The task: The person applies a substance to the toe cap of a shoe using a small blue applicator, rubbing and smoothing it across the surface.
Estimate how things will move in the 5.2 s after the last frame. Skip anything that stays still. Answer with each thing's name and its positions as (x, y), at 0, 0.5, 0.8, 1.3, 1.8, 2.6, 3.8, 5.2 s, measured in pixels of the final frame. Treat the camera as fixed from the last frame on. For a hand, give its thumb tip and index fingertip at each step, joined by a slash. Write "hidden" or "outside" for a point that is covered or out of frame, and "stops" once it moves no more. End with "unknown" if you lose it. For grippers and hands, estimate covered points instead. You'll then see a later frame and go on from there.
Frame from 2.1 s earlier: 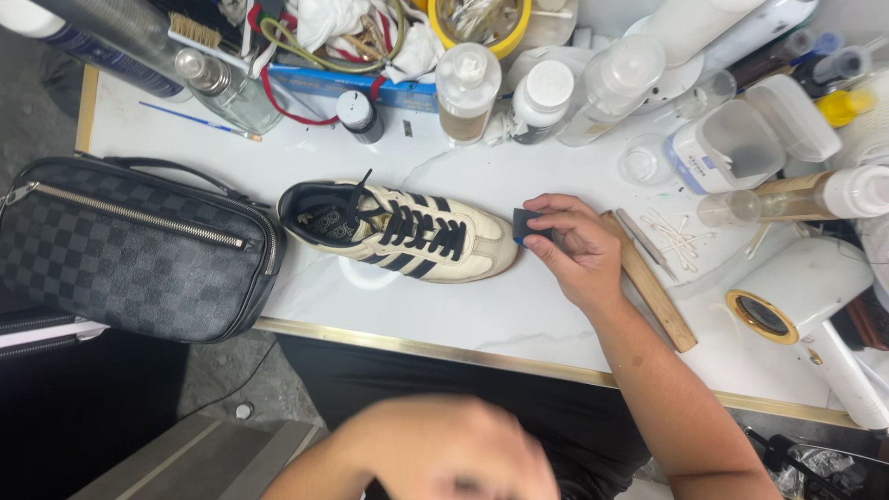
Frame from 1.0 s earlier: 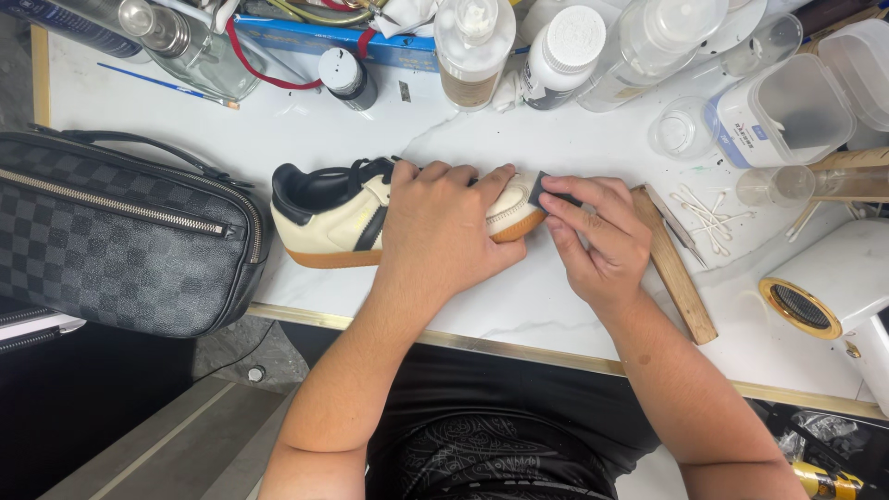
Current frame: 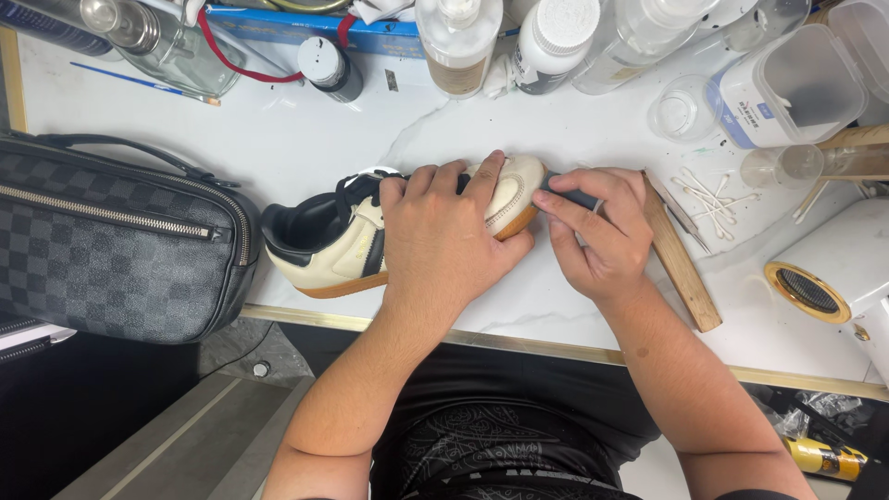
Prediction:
small dark grey and blue applicator pad: (564, 196) (554, 197) (556, 197) (553, 196) (560, 178) (562, 180) (553, 197) (562, 182)
left hand: (522, 232)/(497, 155) (530, 225)/(493, 154) (526, 226)/(494, 154) (528, 228)/(493, 156) (527, 227)/(493, 156) (517, 246)/(507, 163) (512, 253)/(509, 168) (512, 255)/(501, 166)

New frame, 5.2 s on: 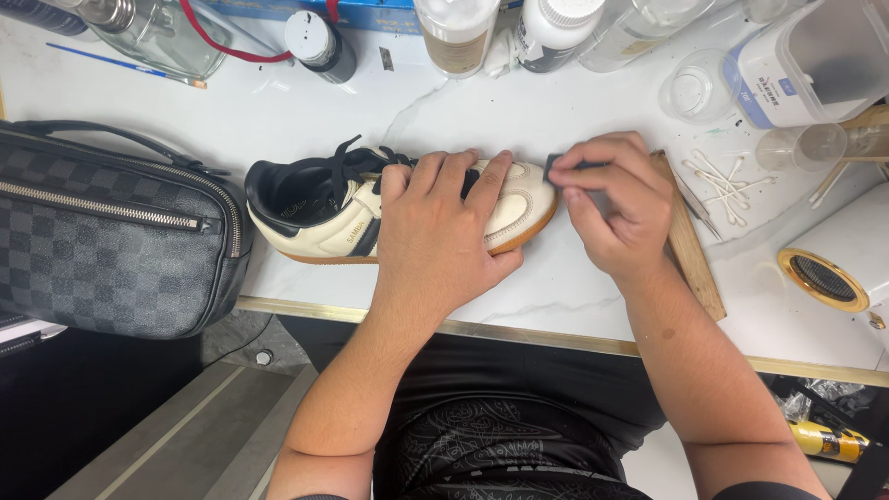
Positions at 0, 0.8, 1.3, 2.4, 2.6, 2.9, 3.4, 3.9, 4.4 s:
cream sneaker with black stripes: (399, 210) (399, 210) (399, 210) (406, 226) (406, 225) (408, 227) (403, 233) (433, 239) (466, 275)
small dark grey and blue applicator pad: (567, 171) (560, 170) (572, 174) (558, 187) (561, 192) (586, 159) (552, 167) (551, 159) (552, 168)
left hand: (514, 248)/(502, 154) (515, 247)/(501, 153) (515, 247)/(500, 153) (515, 249)/(493, 173) (515, 245)/(494, 171) (539, 255)/(492, 173) (410, 254)/(355, 256) (415, 285)/(378, 280) (495, 259)/(460, 176)
right hand: (567, 184)/(559, 173) (563, 185)/(552, 173) (564, 192)/(566, 189) (558, 204)/(551, 197) (560, 218)/(552, 214) (588, 192)/(591, 169) (559, 179)/(555, 166) (556, 173)/(545, 158) (551, 186)/(541, 166)

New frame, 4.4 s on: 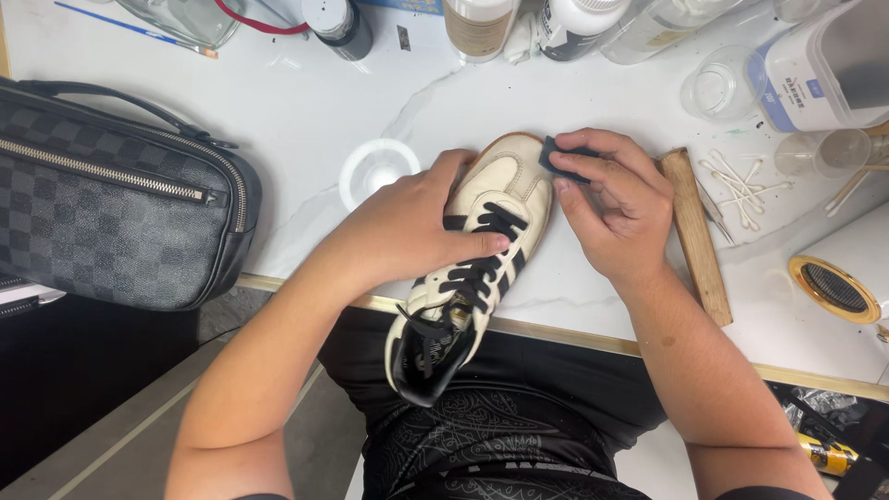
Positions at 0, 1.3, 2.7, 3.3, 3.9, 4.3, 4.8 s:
cream sneaker with black stripes: (472, 264) (473, 257) (445, 239) (444, 231) stops
left hand: (504, 248)/(471, 164) (521, 234)/(561, 108) (531, 248)/(488, 163) (524, 215)/(493, 156) (512, 214)/(496, 159) (521, 211)/(496, 158) (524, 210)/(495, 157)
right hand: (563, 178)/(555, 157) (548, 203)/(534, 187) (556, 188)/(552, 167) (557, 183)/(552, 159) (546, 197)/(537, 183) (552, 188)/(540, 169) (548, 186)/(541, 166)

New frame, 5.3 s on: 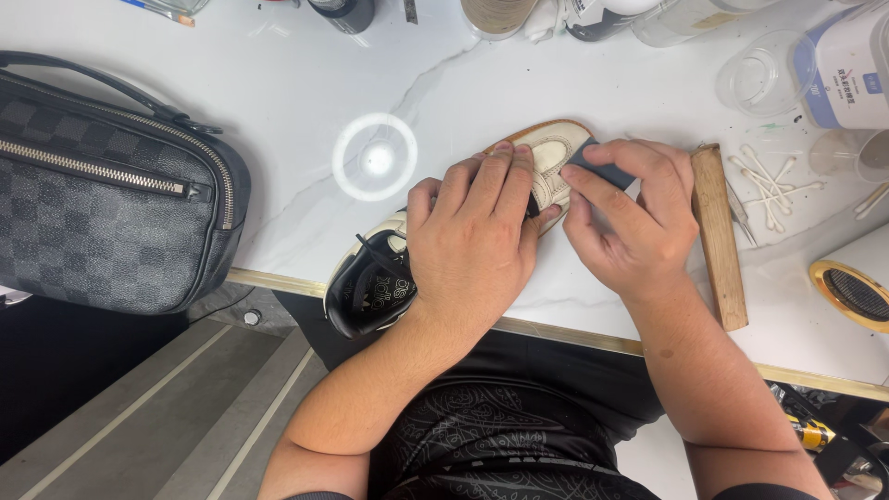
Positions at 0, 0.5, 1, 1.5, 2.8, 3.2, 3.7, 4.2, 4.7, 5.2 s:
cream sneaker with black stripes: (457, 228) (431, 209) (429, 211) (429, 212) (430, 214) (430, 213) (430, 199) stops
small dark grey and blue applicator pad: (600, 167) (577, 210) (570, 215) (575, 214) (570, 214) (579, 195) (626, 161) (591, 173) (611, 175) (582, 159)
left hand: (550, 210)/(521, 149) (534, 248)/(536, 176) (531, 248)/(534, 180) (534, 252)/(535, 182) (533, 254)/(534, 185) (533, 256)/(536, 179) (531, 211)/(522, 135) (546, 198)/(529, 145) (549, 189)/(529, 147) (558, 187)/(530, 140)
right hand: (580, 187)/(568, 170) (561, 229)/(554, 227) (561, 235)/(547, 234) (568, 219)/(558, 217) (566, 218)/(559, 215) (566, 221)/(558, 226) (602, 168)/(604, 157) (566, 190)/(565, 175) (596, 189)/(629, 137) (571, 162)/(586, 141)

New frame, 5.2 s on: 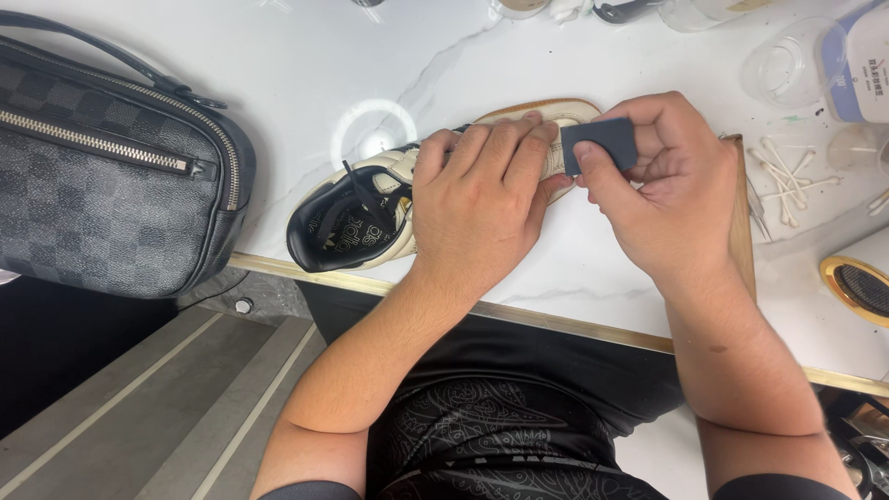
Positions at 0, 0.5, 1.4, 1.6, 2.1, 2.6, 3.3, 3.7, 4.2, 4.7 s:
small dark grey and blue applicator pad: (599, 146) (594, 155) (592, 160) (592, 169) (597, 158) (590, 167) (592, 168) (604, 168) (598, 180) (595, 174)
left hand: (574, 174)/(548, 124) (564, 171)/(549, 123) (563, 180)/(550, 123) (561, 180)/(548, 122) (559, 199)/(543, 124) stops
right hand: (587, 149)/(604, 127) (577, 154)/(600, 141) (572, 157)/(599, 156) (576, 170)/(598, 155) (586, 153)/(609, 140) (568, 167)/(591, 153) (577, 164)/(600, 155) (588, 163)/(617, 152) (578, 180)/(600, 168) (572, 169)/(593, 166)

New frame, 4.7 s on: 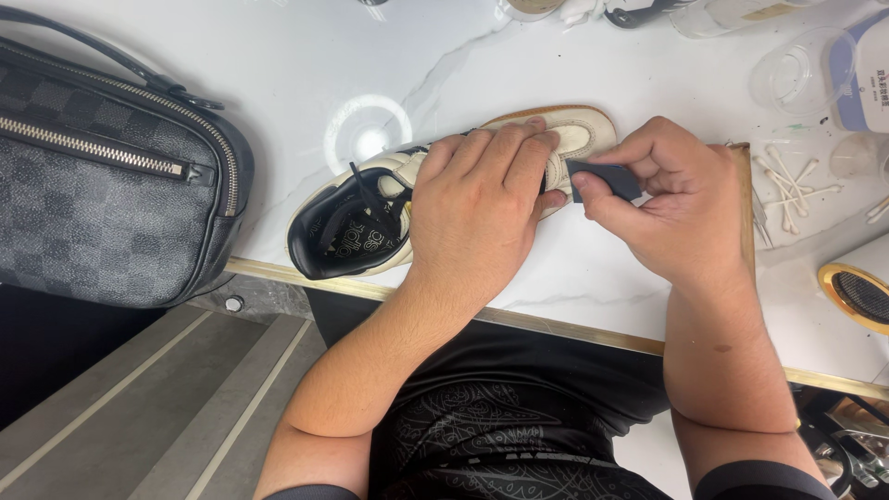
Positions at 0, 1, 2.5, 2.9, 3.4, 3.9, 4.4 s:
cream sneaker with black stripes: (450, 192) (447, 194) (447, 194) (451, 194) (373, 240) (375, 181) (468, 114)
small dark grey and blue applicator pad: (603, 181) (598, 193) (595, 184) (605, 172) (558, 112) (577, 94) (680, 147)
left hand: (566, 203)/(551, 136) (559, 207)/(549, 140) (555, 205)/(549, 139) (563, 206)/(554, 138) (491, 230)/(470, 172) (482, 251)/(507, 194) (564, 205)/(602, 143)
right hand: (580, 175)/(601, 172) (583, 180)/(605, 178) (584, 171)/(606, 165) (588, 166)/(612, 160) (535, 112)/(546, 100) (544, 103)/(556, 88) (665, 145)/(686, 141)

